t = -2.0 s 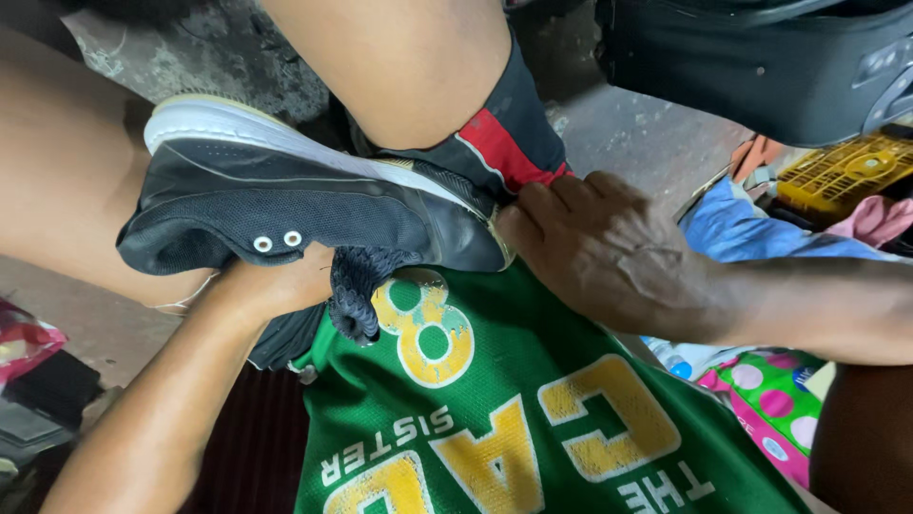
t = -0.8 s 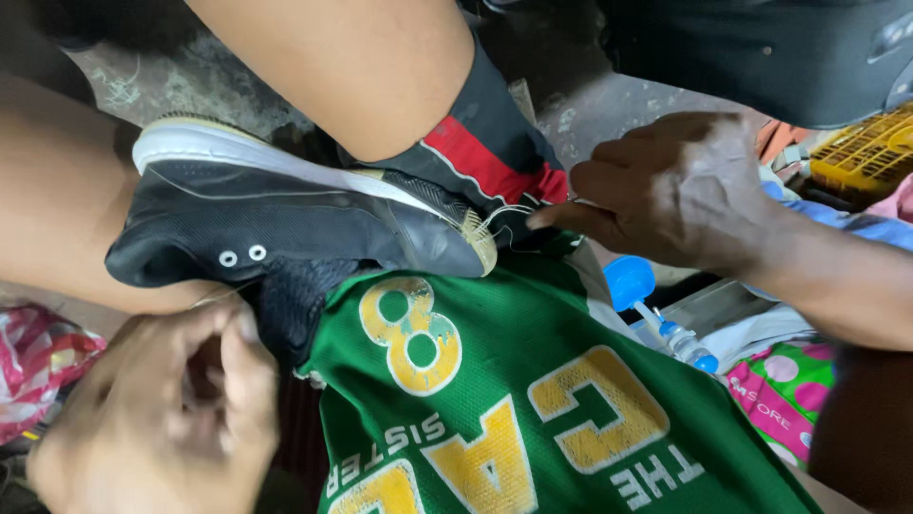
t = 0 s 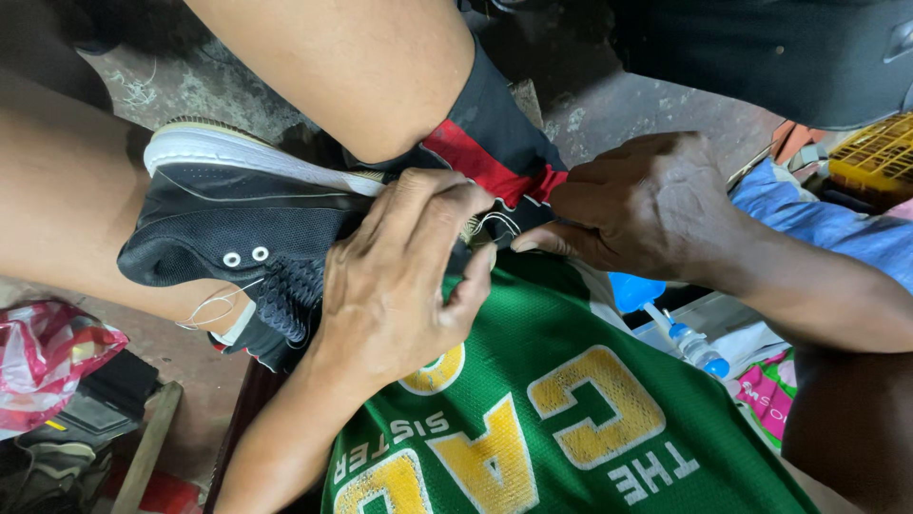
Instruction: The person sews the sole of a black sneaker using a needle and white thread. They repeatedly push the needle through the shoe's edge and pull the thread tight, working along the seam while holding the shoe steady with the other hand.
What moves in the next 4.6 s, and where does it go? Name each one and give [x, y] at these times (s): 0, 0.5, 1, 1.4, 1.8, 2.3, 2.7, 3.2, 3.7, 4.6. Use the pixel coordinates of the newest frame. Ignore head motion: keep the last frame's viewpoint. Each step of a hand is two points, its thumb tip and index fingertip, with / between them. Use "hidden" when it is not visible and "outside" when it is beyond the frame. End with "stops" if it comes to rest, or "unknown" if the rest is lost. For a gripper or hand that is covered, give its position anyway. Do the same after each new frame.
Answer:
wooden-handled stitching awl: [549, 220] [570, 232] [592, 245] [554, 132] [544, 168] [532, 209] [524, 239] [516, 238] [517, 232] hidden
white thread: [499, 224] [476, 219] [495, 259] [499, 201] [483, 208] [239, 296] [207, 325] [154, 316] [183, 301] [195, 300]
left hand: [480, 243]/[472, 209] [455, 226]/[454, 213] [497, 275]/[492, 152] [517, 287]/[460, 131] [514, 271]/[444, 126] [220, 306]/[225, 278] [312, 278]/[308, 286] [48, 378]/[61, 386] [303, 293]/[299, 254] [328, 255]/[323, 225]
right hand: [524, 255]/[590, 221] [499, 300]/[501, 235] [528, 262]/[537, 257] [539, 145]/[541, 140] [565, 223]/[551, 204] [512, 285]/[503, 217] [465, 271]/[476, 214] [465, 273]/[474, 224] [469, 268]/[473, 217] [503, 291]/[494, 208]

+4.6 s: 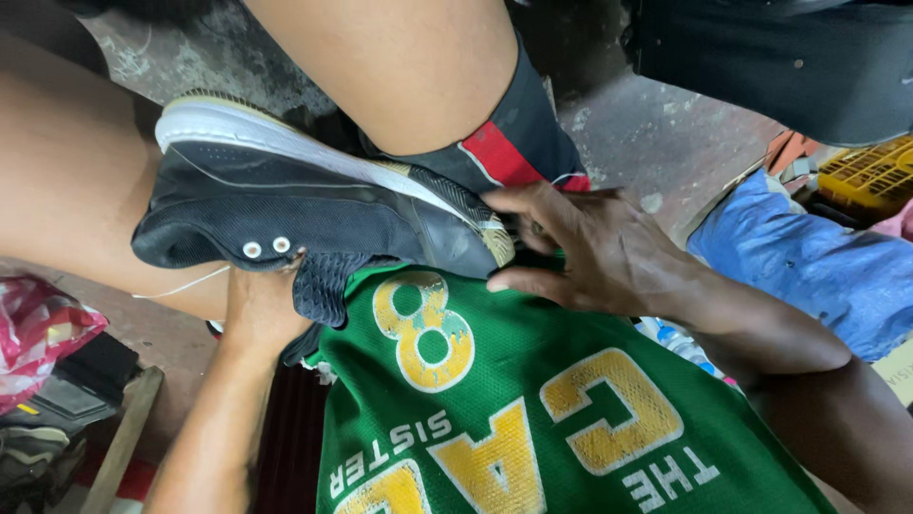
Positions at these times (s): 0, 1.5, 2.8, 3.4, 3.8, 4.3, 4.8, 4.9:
black sneaker with white sole: [311, 200] [298, 202] [305, 208] [187, 152] [172, 128] [234, 105] [192, 116] [195, 134]
wooden-handled stitching awl: hidden [428, 177] [568, 216] [445, 193] [431, 185] [447, 173] [489, 174] [488, 188]
white thread: [183, 287] [150, 296] [475, 160] [328, 194] [212, 221] [38, 261] stops
left hand: [328, 244]/[324, 212] [343, 265]/[343, 240] [372, 280]/[366, 217] [251, 187]/[236, 143] [249, 160]/[237, 146] [321, 118]/[299, 115] [320, 188]/[306, 145] [323, 205]/[299, 158]
right hand: [515, 289]/[511, 202] [390, 189]/[424, 194] [554, 223]/[530, 194] [454, 205]/[445, 184] [432, 191]/[421, 180] [402, 129]/[384, 136] [487, 181]/[453, 153] [501, 198]/[463, 172]

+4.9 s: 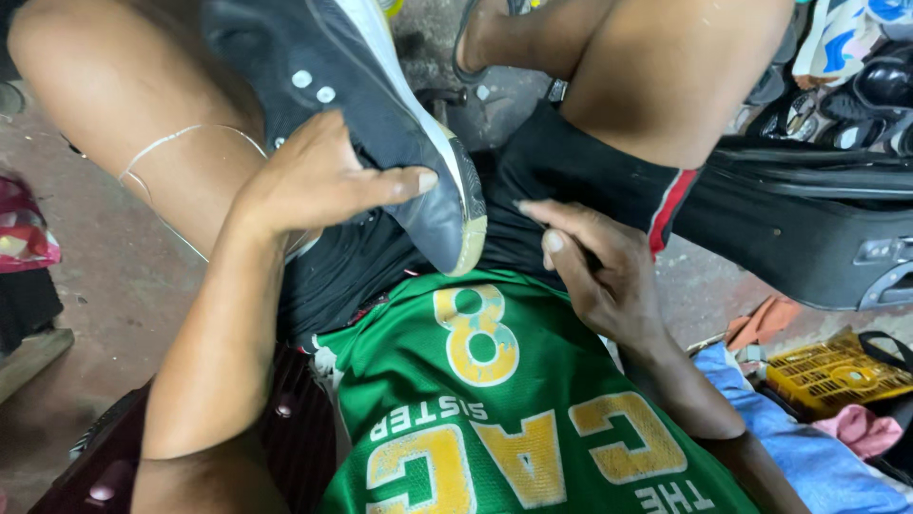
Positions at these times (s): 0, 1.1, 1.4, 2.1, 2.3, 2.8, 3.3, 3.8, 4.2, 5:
black sneaker with white sole: [357, 100] [370, 171] [381, 181] [368, 197] [368, 198] [369, 201] [366, 203] [365, 197] [366, 191] [393, 194]
wooden-handled stitching awl: [545, 226] [538, 270] hidden hidden hidden [521, 295] hidden hidden hidden [581, 303]
white thread: [178, 136] [282, 197] [299, 207] [298, 218] [298, 218] [298, 218] [298, 218] [298, 218] [298, 218] [305, 183]
left hand: [420, 187]/[409, 153] [465, 248]/[451, 222] [458, 264]/[451, 247] [468, 295]/[456, 288] [470, 294]/[468, 279] [474, 299]/[468, 281] [480, 301]/[476, 296] [474, 303]/[471, 293] [478, 296]/[471, 284] [224, 231]/[244, 210]
right hand: [552, 236]/[530, 208] [569, 292]/[537, 264] [567, 304]/[537, 268] [575, 311]/[523, 283] [550, 302]/[517, 280] [554, 307]/[523, 285] [550, 313]/[524, 289] [544, 326]/[532, 303] [527, 321]/[514, 299] [524, 301]/[518, 255]

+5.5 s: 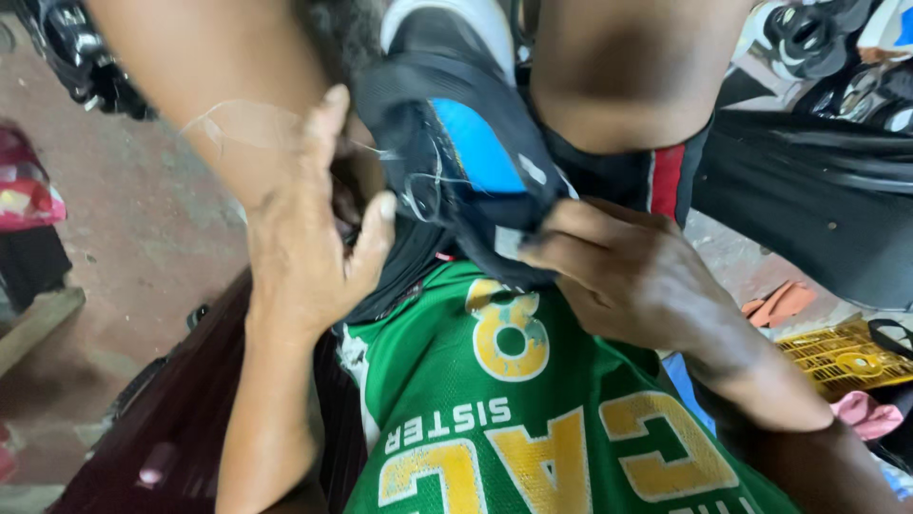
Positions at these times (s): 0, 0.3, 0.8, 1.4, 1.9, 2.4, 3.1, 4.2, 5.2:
black sneaker with white sole: [464, 157] [514, 143] [500, 143] [482, 146] [466, 153] [434, 203] [395, 192] [406, 184] [403, 181]
wooden-handled stitching awl: hidden hidden hidden hidden [680, 266] [680, 266] [619, 273] [601, 283] [593, 275]
white thread: [364, 147] [283, 164] [424, 223] [418, 227] [455, 241] [360, 227] [270, 214] [286, 209] [318, 207]
left hand: [364, 195]/[323, 118] [129, 204]/[60, 168] [410, 269]/[342, 171] [419, 251]/[376, 194] [401, 246]/[401, 249] [444, 256]/[456, 235] [403, 241]/[437, 219] [452, 240]/[468, 228] [425, 242]/[440, 228]
right hand: [553, 262]/[532, 250] [588, 285]/[569, 261] [572, 282]/[555, 261] [565, 289]/[541, 260] [541, 309]/[522, 287] [483, 365]/[491, 344] [620, 292]/[621, 265] [603, 299]/[602, 271] [596, 277]/[648, 283]

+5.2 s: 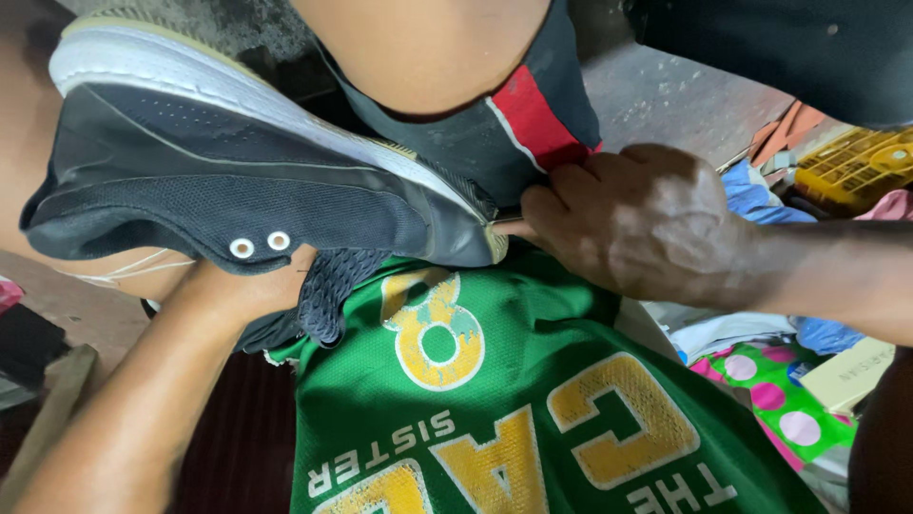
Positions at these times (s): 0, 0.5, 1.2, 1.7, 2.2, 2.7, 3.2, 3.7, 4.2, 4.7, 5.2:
black sneaker with white sole: [264, 171] [256, 174] [274, 184] [271, 182] [273, 178] [278, 186] [263, 178] [266, 174] [270, 178] [275, 185] [273, 167]
wooden-handled stitching awl: [514, 223] [576, 198] [537, 246] [546, 242] [525, 257] [563, 240] [621, 223] [629, 153] [642, 124] [585, 191] [534, 252]
white thread: [143, 267] [528, 214] [533, 251] [497, 237] [497, 245] [492, 247] [552, 265] [501, 249] [551, 166] [542, 190] [114, 279]
left hand: [328, 231]/[342, 204] [259, 280]/[258, 244] [493, 237]/[495, 220] [457, 252]/[474, 203] [464, 246]/[479, 204] [456, 245]/[475, 190] [499, 270]/[531, 158] [510, 281]/[499, 114] [514, 285]/[494, 105] [517, 274]/[506, 121] [258, 276]/[251, 258]
right hand: [519, 222]/[585, 209] [564, 212]/[637, 189] [528, 266]/[571, 227] [503, 229]/[500, 215] [513, 238]/[512, 217] [537, 258]/[544, 256] [566, 247]/[560, 229] [567, 150]/[580, 126] [604, 114]/[607, 111] [550, 241]/[538, 218] [491, 283]/[501, 199]

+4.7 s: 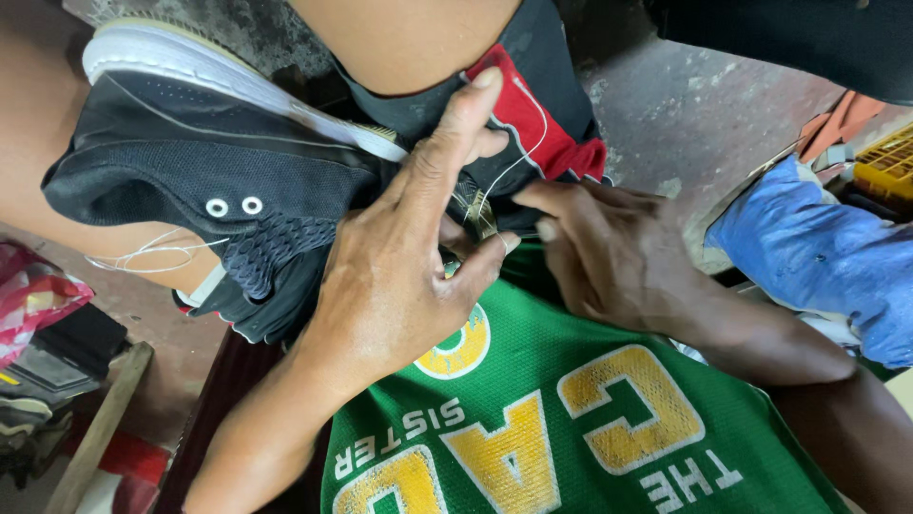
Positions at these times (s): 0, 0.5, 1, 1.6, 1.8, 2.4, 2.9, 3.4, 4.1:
black sneaker with white sole: [260, 154] [277, 152] [275, 150] [274, 155] [278, 148] [278, 152] [277, 159] [284, 160] [302, 169]
wooden-handled stitching awl: [580, 163] [531, 228] [530, 210] [528, 206] [528, 210] hidden hidden [514, 193] [507, 143]
white thread: [525, 154] [139, 257] [163, 235] [114, 246] [116, 242] [139, 248] [142, 240] [125, 245] [125, 256]
left hand: [510, 248]/[475, 80] [269, 259]/[264, 242] [130, 280]/[127, 296] [275, 259]/[279, 215] [311, 214]/[299, 191] [310, 212]/[299, 175] [310, 229]/[311, 198] [323, 221]/[329, 197] [324, 229]/[337, 204]
right hand: [551, 219]/[537, 195] [491, 263]/[496, 176] [468, 245]/[482, 178] [470, 244]/[481, 177] [479, 247]/[486, 167] [505, 255]/[509, 174] [559, 188]/[562, 207] [455, 194]/[491, 203] [442, 138]/[480, 158]

